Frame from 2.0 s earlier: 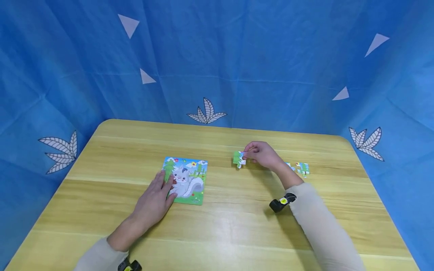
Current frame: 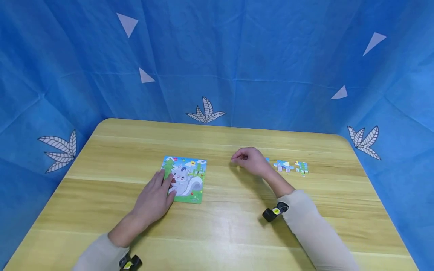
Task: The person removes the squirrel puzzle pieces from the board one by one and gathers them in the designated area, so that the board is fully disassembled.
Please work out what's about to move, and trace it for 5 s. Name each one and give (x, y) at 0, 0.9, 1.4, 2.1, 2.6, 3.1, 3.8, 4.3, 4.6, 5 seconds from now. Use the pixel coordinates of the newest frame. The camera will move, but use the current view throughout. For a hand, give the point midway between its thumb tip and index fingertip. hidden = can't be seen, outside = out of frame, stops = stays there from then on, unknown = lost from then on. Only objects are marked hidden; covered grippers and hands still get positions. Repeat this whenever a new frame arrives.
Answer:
left hand: (175, 183) (181, 180) stops
right hand: (233, 160) (199, 174) (196, 176) (196, 176) (197, 175) (197, 174) (194, 174) stops

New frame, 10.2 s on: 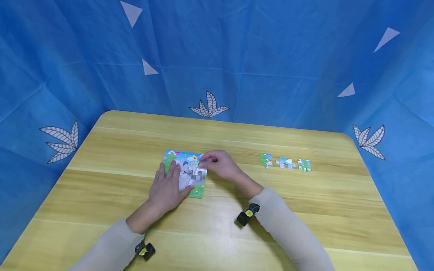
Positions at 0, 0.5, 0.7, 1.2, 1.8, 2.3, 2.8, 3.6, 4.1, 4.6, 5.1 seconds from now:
puzzle piece with white squirrel tail: (199, 169) (219, 163) (227, 160) (258, 168) (304, 183) (309, 184) (307, 181) stops
right hand: (201, 163) (222, 158) (232, 157) (262, 161) (308, 176) (311, 176) (310, 174) (307, 171) (267, 161) (223, 161) (196, 166)

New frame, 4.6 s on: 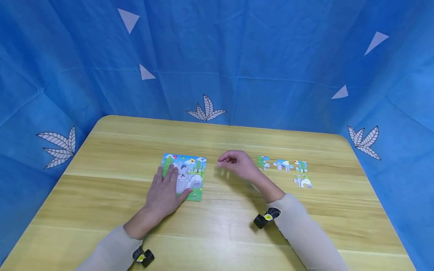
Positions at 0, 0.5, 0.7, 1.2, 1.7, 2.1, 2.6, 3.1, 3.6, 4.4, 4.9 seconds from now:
puzzle piece with squirrel face: (182, 176) (182, 176) (182, 176) (182, 176) (182, 176) (181, 175) (180, 174) (180, 173) (179, 171) (204, 170) (234, 176)
right hand: (220, 163) (194, 168) (192, 169) (188, 172) (188, 172) (188, 171) (188, 171) (185, 167) (186, 165) (209, 161) (237, 166)

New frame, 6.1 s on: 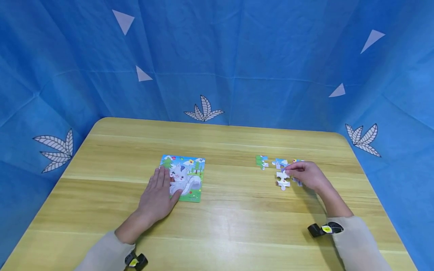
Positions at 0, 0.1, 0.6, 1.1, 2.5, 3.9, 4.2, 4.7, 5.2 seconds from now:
right hand: (285, 170) (285, 170) (286, 170) (273, 164) (182, 171) (176, 174) stops

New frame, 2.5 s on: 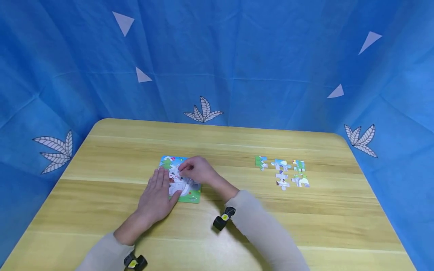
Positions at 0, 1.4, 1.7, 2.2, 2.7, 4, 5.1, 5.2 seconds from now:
right hand: (182, 171) (176, 175) (176, 174) (175, 173) (174, 172) stops

